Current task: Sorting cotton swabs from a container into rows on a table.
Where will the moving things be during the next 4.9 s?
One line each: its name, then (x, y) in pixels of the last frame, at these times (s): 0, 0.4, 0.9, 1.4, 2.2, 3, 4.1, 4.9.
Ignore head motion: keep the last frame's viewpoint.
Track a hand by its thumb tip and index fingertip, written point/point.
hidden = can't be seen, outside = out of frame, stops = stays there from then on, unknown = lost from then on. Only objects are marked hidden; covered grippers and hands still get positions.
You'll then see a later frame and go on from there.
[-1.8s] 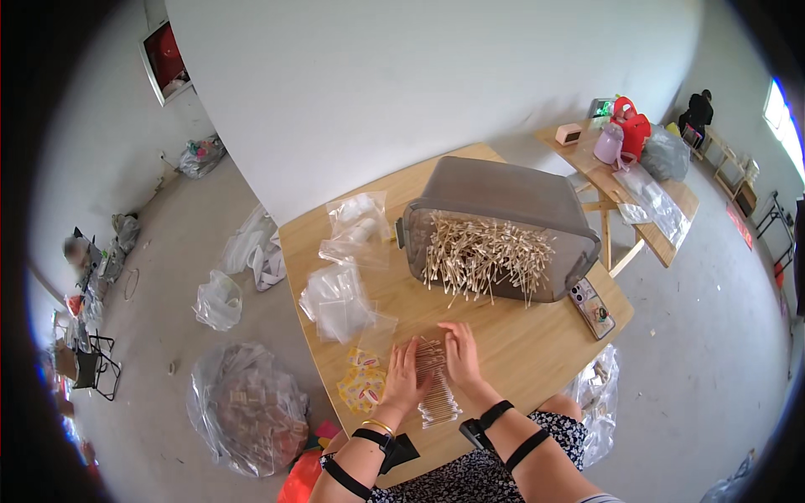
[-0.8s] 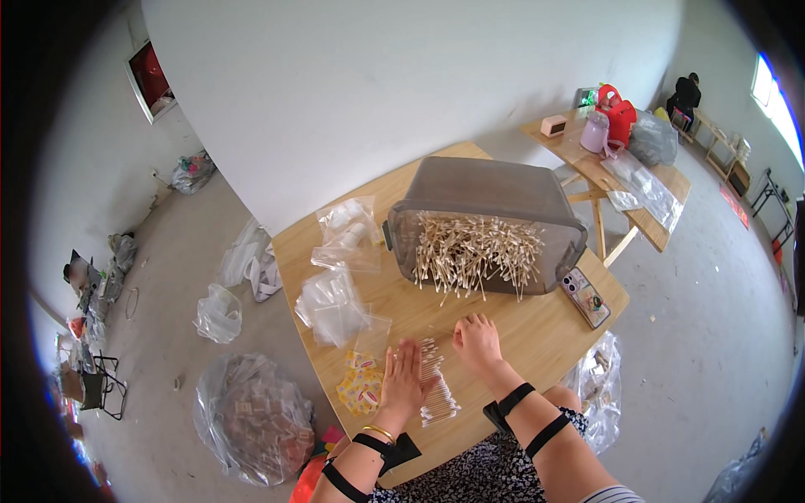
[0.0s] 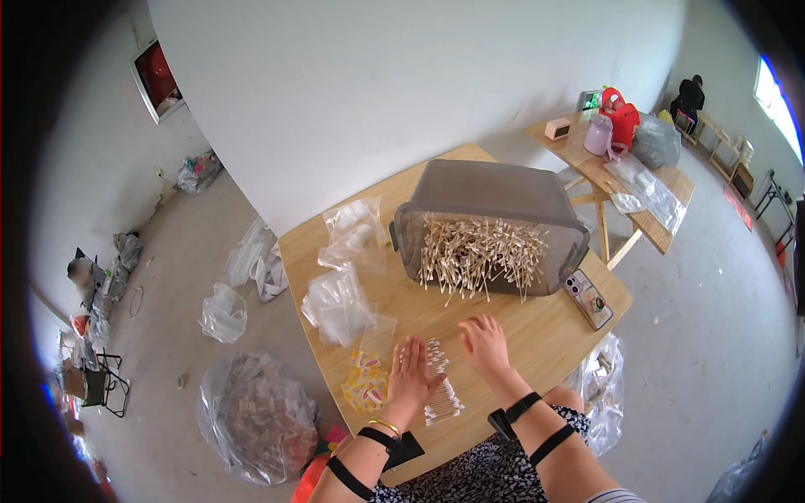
right hand: (464, 337)/(462, 328) (477, 351)/(488, 326) (476, 351)/(486, 326) (477, 351)/(487, 326) (430, 341)/(431, 327) (467, 342)/(473, 322) (462, 348)/(474, 322) (468, 357)/(477, 336)

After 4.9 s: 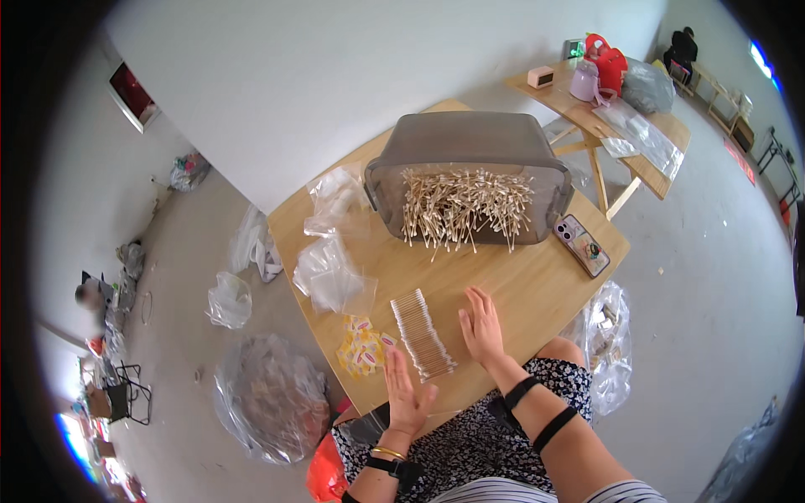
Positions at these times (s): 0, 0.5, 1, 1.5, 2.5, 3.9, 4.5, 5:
small bunch of cotton swabs: hidden hidden hidden hidden hidden (452, 373) (444, 379) (429, 387)
left hand: (437, 392)/(401, 355) (445, 398)/(406, 357) (442, 376)/(399, 349) (434, 373)/(403, 348) (441, 415)/(421, 391) (464, 399)/(439, 370) (461, 392)/(423, 366) (372, 412)/(349, 399)
right hand: (460, 313)/(468, 291) (472, 339)/(471, 325) (457, 353)/(452, 335) (467, 348)/(462, 325) (462, 359)/(456, 344) (460, 394)/(462, 353) (446, 396)/(449, 358) unknown

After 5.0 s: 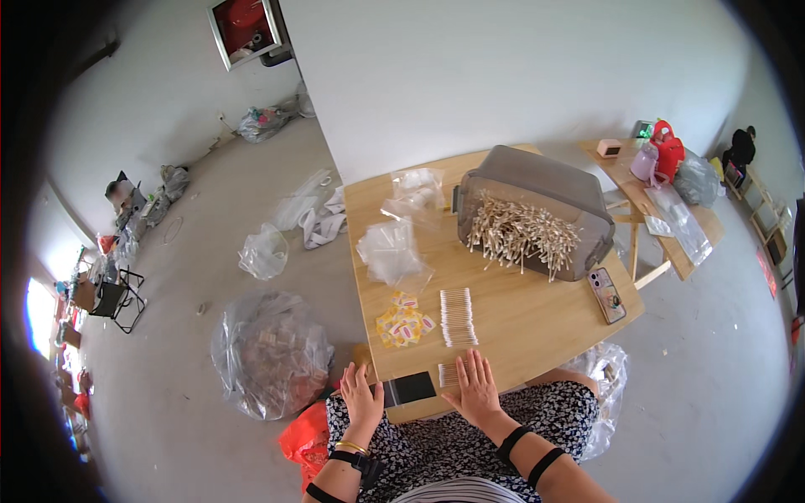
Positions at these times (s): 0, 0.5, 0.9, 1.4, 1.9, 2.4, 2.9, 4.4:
small bunch of cotton swabs: (447, 376) (432, 380) (420, 383) (419, 382) (417, 381) (417, 381) hidden hidden
small yellow label: hidden hidden (406, 323) (391, 379) (405, 373) (407, 374) hidden hidden
left hand: (384, 384)/(369, 365) (411, 335)/(405, 325) (413, 334)/(405, 326) (387, 373)/(384, 371) (400, 372)/(400, 375) (404, 374)/(402, 379) (412, 382)/(404, 371) (395, 390)/(386, 393)

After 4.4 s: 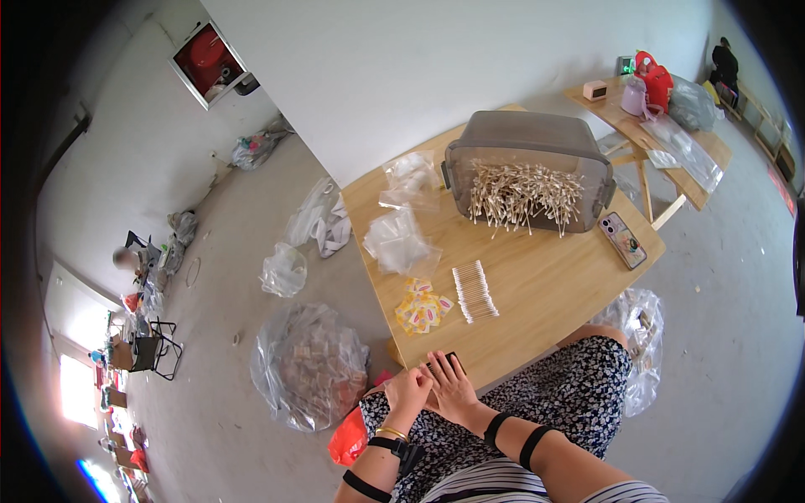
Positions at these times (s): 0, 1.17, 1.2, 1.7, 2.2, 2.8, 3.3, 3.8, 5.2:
left hand: (426, 377)/(418, 381) (423, 372)/(403, 357) (429, 372)/(410, 356) (467, 372)/(454, 349) (487, 345)/(471, 315) (495, 348)/(476, 314) (495, 346)/(477, 312) (497, 353)/(480, 318) (484, 353)/(465, 323)
right hand: (424, 401)/(425, 363) (493, 327)/(490, 304) (493, 324)/(488, 301) (485, 313)/(478, 299) (489, 328)/(480, 312) (510, 327)/(508, 305) (505, 328)/(506, 306) (505, 328)/(506, 306) (502, 343)/(500, 318)

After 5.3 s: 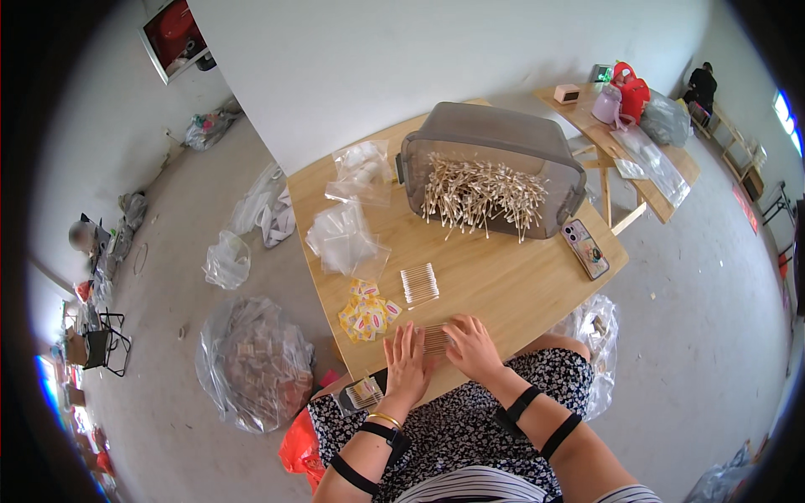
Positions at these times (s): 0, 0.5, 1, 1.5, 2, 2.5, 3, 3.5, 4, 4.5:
small bunch of cotton swabs: (434, 340) (434, 340) (433, 340) (429, 339) (425, 347) (398, 376) (380, 385) (377, 387) hidden hidden
left hand: (435, 360)/(419, 328) (436, 360)/(420, 331) (414, 319)/(406, 300) (440, 356)/(409, 327) (361, 367)/(334, 351) (346, 374)/(354, 389) (342, 376)/(357, 387) (346, 376)/(355, 386) (323, 383)/(331, 384) (401, 383)/(396, 374)
right hand: (450, 347)/(446, 328) (449, 341)/(444, 319) (447, 343)/(449, 320) (431, 362)/(442, 322) (423, 369)/(435, 327) (404, 397)/(406, 356) (376, 410)/(379, 368) (378, 411)/(383, 366) (405, 380)/(402, 350) (425, 309)/(425, 303)

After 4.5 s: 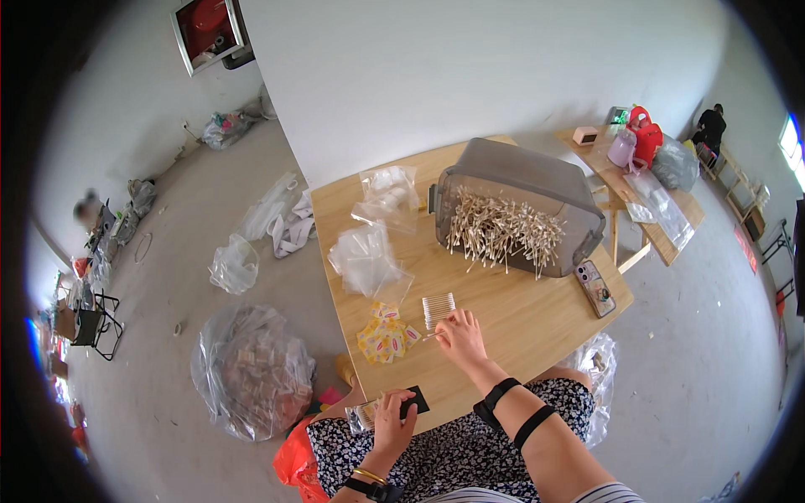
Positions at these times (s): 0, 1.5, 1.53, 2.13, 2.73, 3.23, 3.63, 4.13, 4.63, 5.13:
small bunch of cotton swabs: hidden hidden hidden hidden (448, 349) (451, 359) (451, 359) (437, 358) (436, 359) (413, 383)
left hand: (413, 406)/(410, 397) (424, 412)/(423, 405) (424, 412)/(423, 405) (424, 411)/(423, 403) (453, 364)/(436, 335) (458, 381)/(437, 346) (461, 381)/(441, 346) (449, 373)/(419, 342) (445, 372)/(416, 343) (351, 399)/(338, 393)
right hand: (441, 336)/(441, 330) (443, 319)/(442, 314) (443, 319)/(441, 313) (445, 321)/(441, 314) (454, 345)/(446, 337) (453, 334)/(441, 323) (470, 356)/(472, 333) (436, 380)/(450, 343) (433, 377)/(448, 342) unknown

